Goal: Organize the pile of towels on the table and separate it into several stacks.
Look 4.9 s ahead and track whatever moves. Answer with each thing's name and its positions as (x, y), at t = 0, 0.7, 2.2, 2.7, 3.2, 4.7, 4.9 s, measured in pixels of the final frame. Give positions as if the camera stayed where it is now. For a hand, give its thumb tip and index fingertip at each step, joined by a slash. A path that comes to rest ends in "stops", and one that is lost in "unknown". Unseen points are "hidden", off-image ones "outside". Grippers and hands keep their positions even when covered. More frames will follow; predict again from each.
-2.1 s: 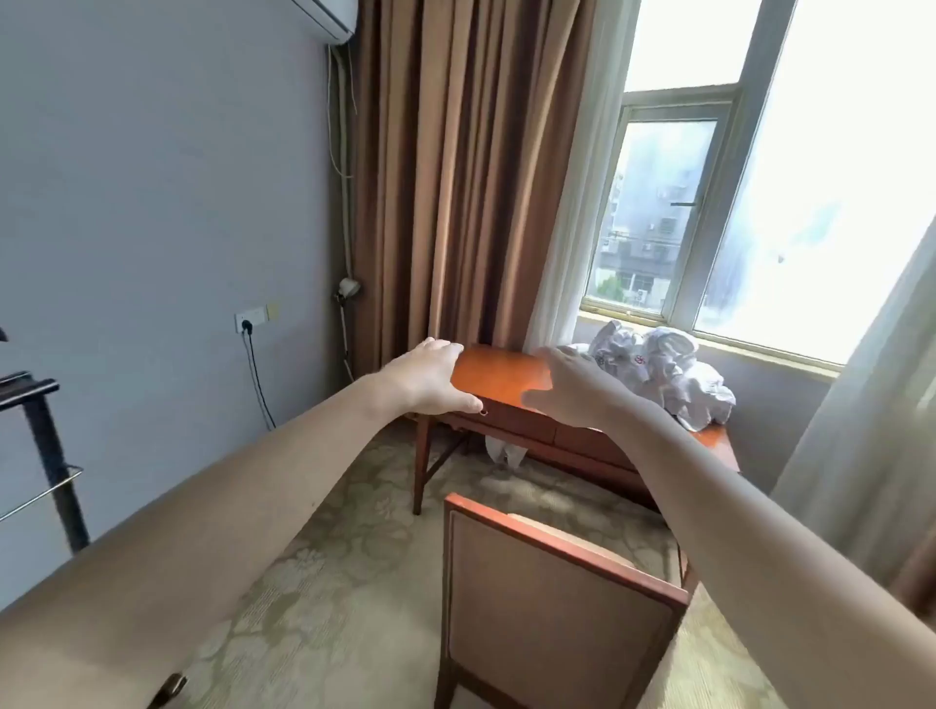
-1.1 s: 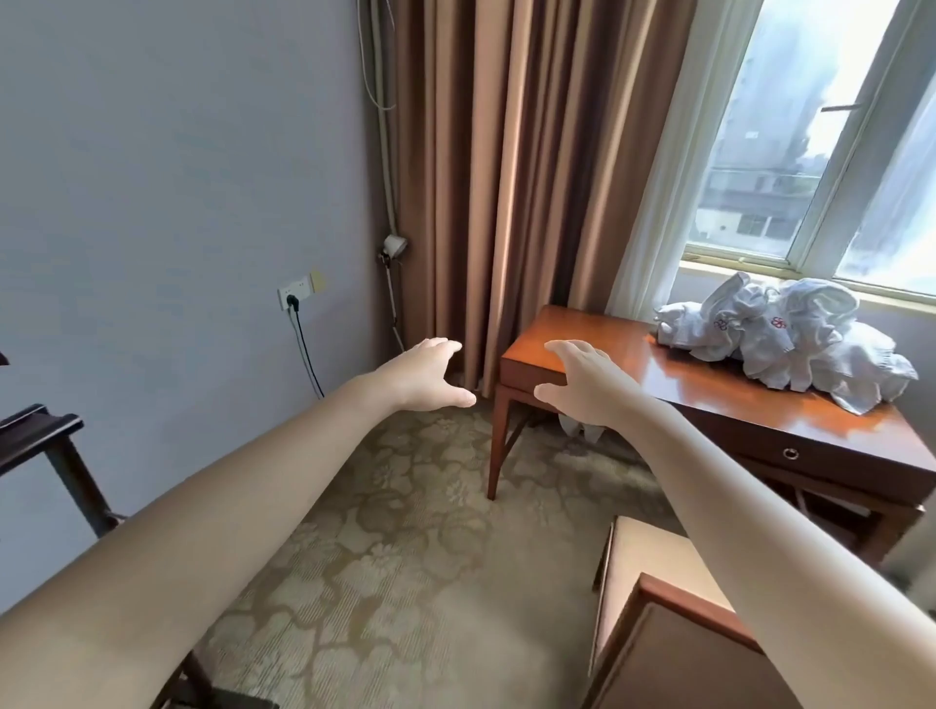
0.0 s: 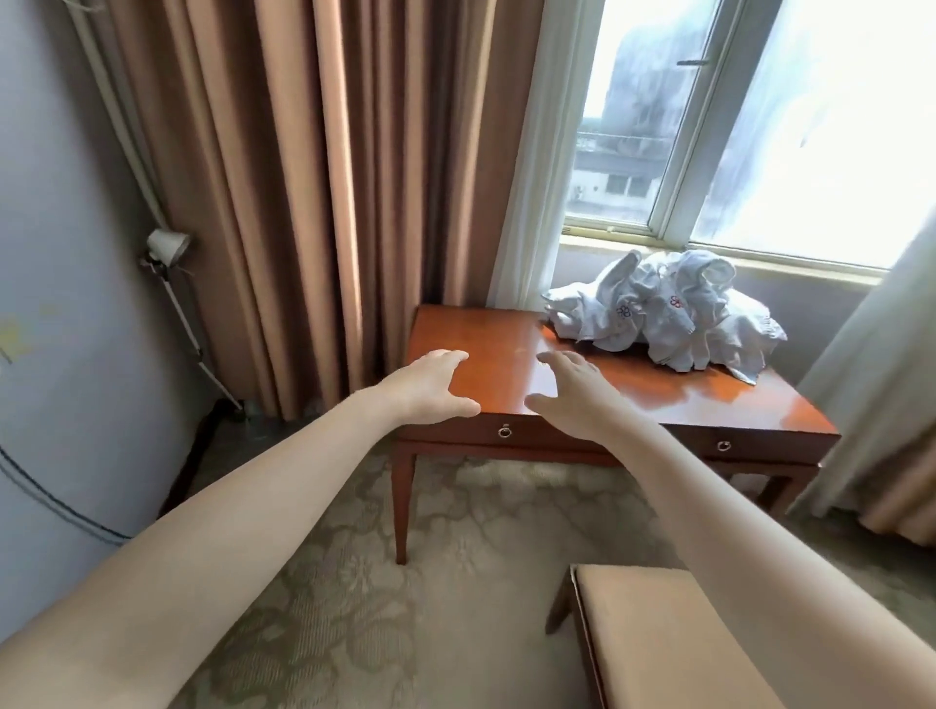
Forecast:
bunch of white towels with blue flower logos: (600, 310) (600, 310) (600, 310) (600, 310) (602, 313) (565, 292) (540, 296)
left hand: (478, 406)/(464, 349) (482, 334)/(494, 300) (609, 265)/(615, 247) (637, 266)/(636, 245) (632, 290)/(613, 266) (579, 249)/(572, 238) (550, 249)/(541, 239)
right hand: (530, 395)/(536, 349) (530, 337)/(556, 311) (642, 264)/(657, 250) (660, 261)/(666, 246) (629, 274)/(636, 260) (590, 235)/(595, 233) (559, 234)/(564, 232)

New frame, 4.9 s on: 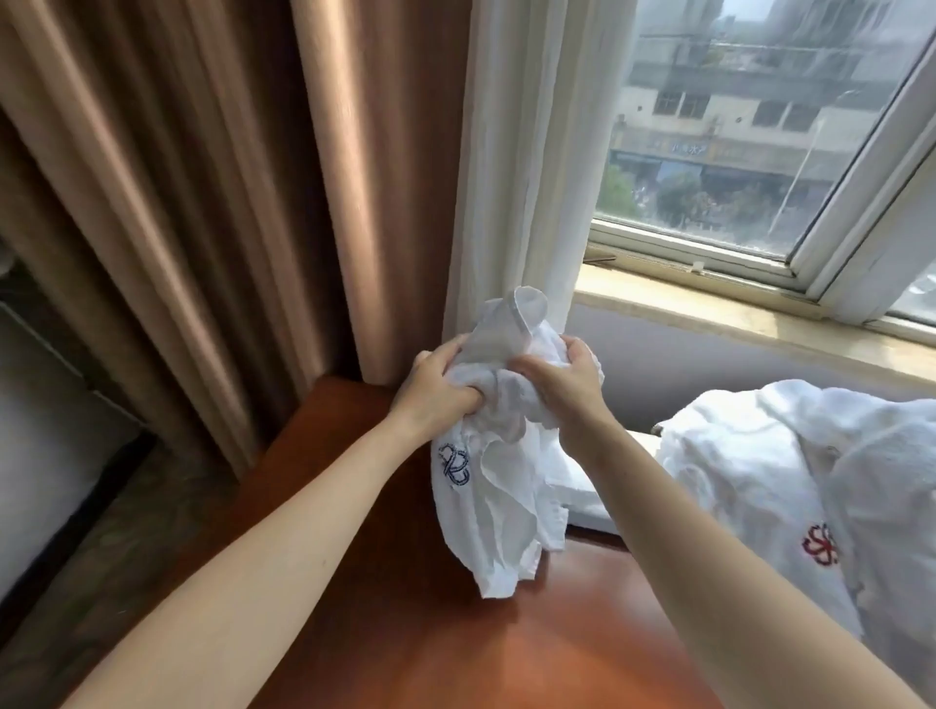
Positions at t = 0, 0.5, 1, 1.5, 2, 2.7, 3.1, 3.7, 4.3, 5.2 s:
bunch of white towels with blue flower logos: (500, 431) (369, 446) (391, 476) (371, 465) (365, 439) stops
bunch of white towels with a red flower logo: (834, 504) (834, 504) (834, 504) (834, 504) (834, 504) (834, 504) (834, 504) (834, 519) (814, 523) (728, 429)
left hand: (474, 401)/(478, 348) (315, 388)/(330, 339) (398, 453)/(401, 398) (383, 452)/(397, 405) (394, 466)/(397, 409) (662, 498)/(675, 434) (862, 505)/(875, 425) (911, 441)/(772, 409) (870, 444)/(801, 430) (774, 316)/(739, 315)
right hand: (510, 359)/(535, 341) (353, 359)/(381, 343) (419, 418)/(433, 405) (405, 444)/(412, 431) (423, 469)/(445, 424) (722, 504)/(738, 438) outside (933, 456)/outside (903, 468)/(930, 462) (809, 350)/(817, 318)

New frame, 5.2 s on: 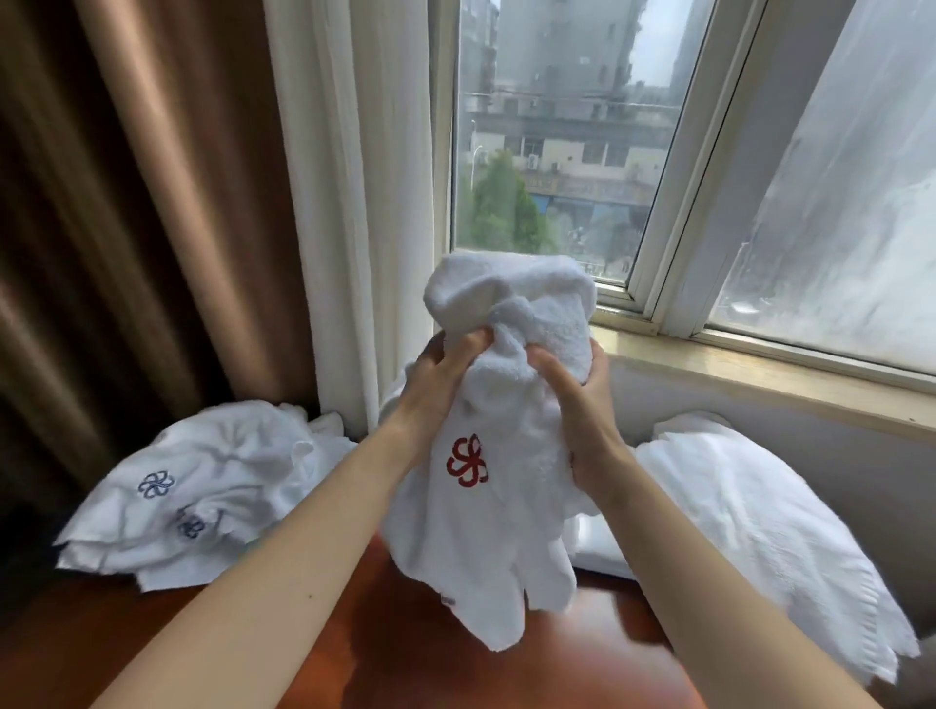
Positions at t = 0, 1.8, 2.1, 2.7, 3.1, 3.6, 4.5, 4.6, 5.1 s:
bunch of white towels with a red flower logo: (497, 431) (199, 476) (187, 463) stops
white towel with a blue flower logo: hidden (449, 530) (449, 530) (449, 530) (449, 530) (443, 534) (296, 556) (249, 585) (47, 635)
left hand: (492, 328)/(495, 330) (191, 427)/(191, 388) (268, 432)/(279, 387) (410, 521)/(427, 468) (432, 535)/(426, 471) (413, 521)/(409, 495) (238, 486)/(231, 487) (184, 511)/(174, 517) outside
right hand: (526, 355)/(559, 329) (227, 450)/(252, 397) (314, 462)/(336, 413) (466, 522)/(480, 470) (480, 525)/(484, 474) (486, 522)/(482, 514) (315, 472)/(319, 472) (262, 498)/(268, 495) (49, 547)/(52, 550)

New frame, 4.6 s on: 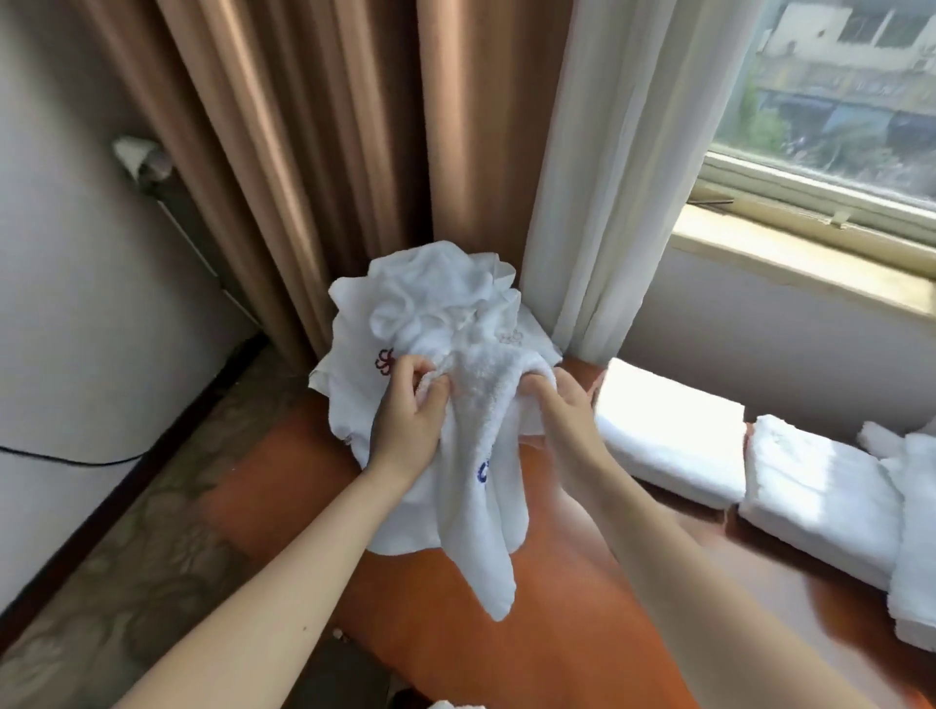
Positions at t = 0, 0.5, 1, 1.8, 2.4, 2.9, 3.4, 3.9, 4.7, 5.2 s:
white towel with a blue flower logo: (475, 453) (308, 437) (316, 459) (333, 459) stops
large white towel with a red logo and ribbed border: (914, 526) (914, 526) (914, 526) (914, 526) (914, 526) (914, 526) outside outside outside outside
left hand: (445, 375)/(438, 378) (269, 367)/(265, 368) (290, 431)/(297, 423) (487, 461)/(497, 419) (810, 553)/(828, 503) outside outside outside outside outside/(913, 354)
right hand: (518, 383)/(511, 380) (339, 375)/(337, 377) (329, 447)/(340, 432) (542, 484)/(542, 440) (926, 622)/(933, 562) outside outside outside outside outside

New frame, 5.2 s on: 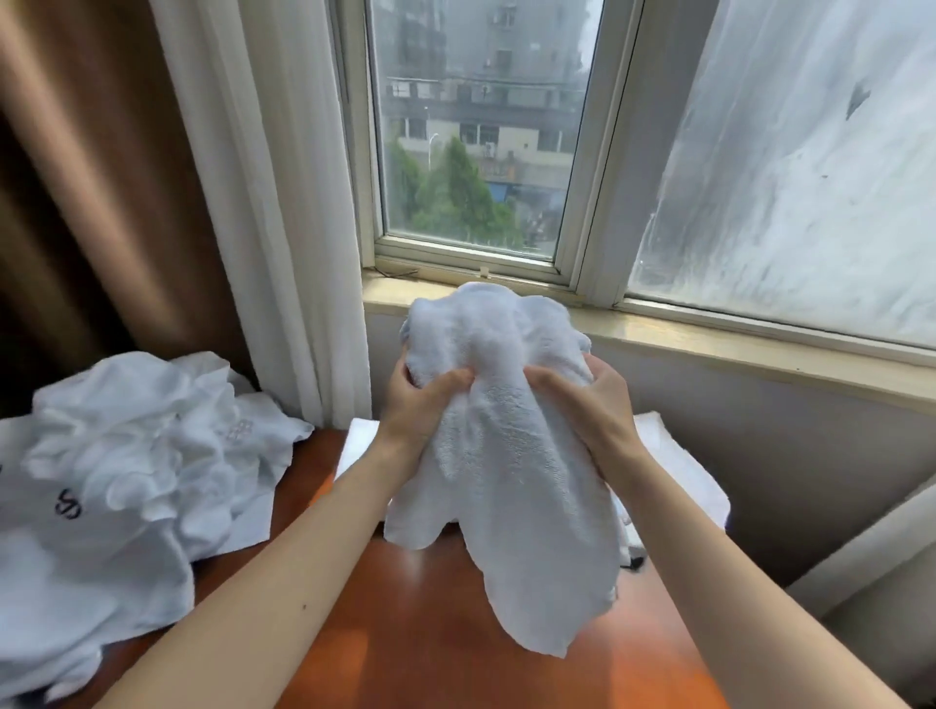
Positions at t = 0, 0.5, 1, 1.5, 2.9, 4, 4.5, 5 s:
large white towel with a red logo and ribbed border: (505, 446) (288, 471) (60, 522) (105, 681) (171, 595) stops
left hand: (475, 375)/(454, 356) (156, 414)/(133, 392) outside (22, 623)/outside (263, 555)/(274, 502) (222, 621)/(251, 553) (508, 582)/(526, 526) (636, 513)/(641, 473)
right hand: (525, 377)/(537, 375) (226, 399)/(256, 384) outside (43, 590)/(38, 518) (296, 546)/(294, 517) (278, 611)/(290, 564) (563, 583)/(568, 539) (690, 516)/(683, 485)

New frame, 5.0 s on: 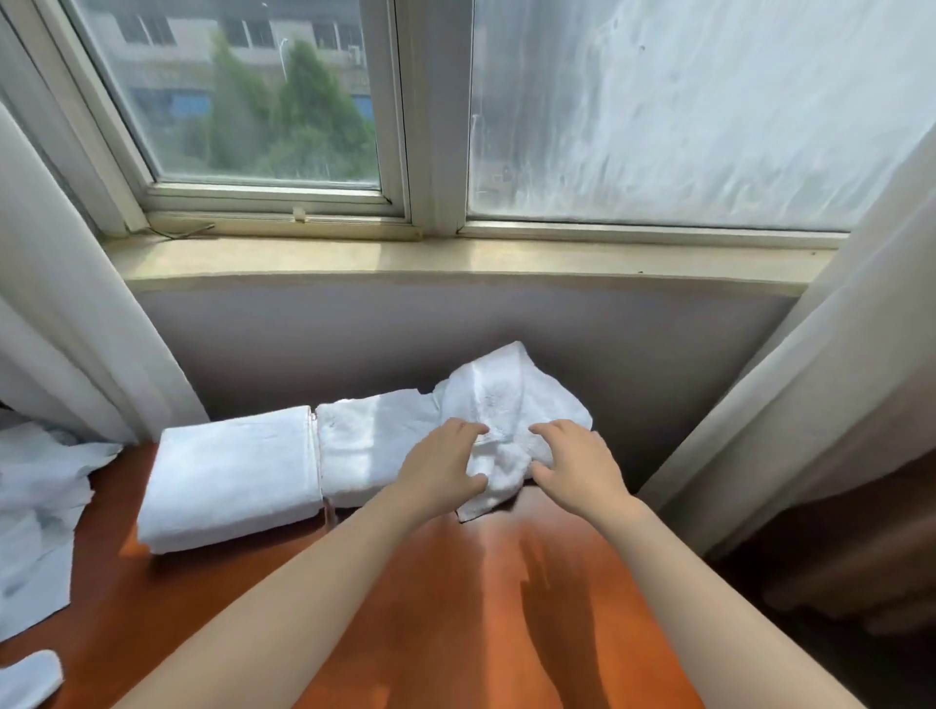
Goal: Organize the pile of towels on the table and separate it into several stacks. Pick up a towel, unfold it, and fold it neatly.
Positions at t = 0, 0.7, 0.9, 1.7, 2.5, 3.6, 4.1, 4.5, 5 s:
small white towel with a purple logo: (505, 417) (503, 420) (504, 419) (460, 403) outside outside outside outside outside
left hand: (481, 471)/(486, 424) (490, 412)/(480, 375) (485, 405)/(481, 382) (433, 332)/(415, 316) (59, 636)/(71, 623) outside outside (184, 663)/(200, 668) (201, 580)/(179, 620)
right hand: (536, 460)/(531, 425) (521, 411)/(532, 398) (523, 409)/(532, 410) (492, 318)/(514, 341) (151, 606)/(174, 626) outside outside (245, 679)/(229, 660) (213, 537)/(199, 557)

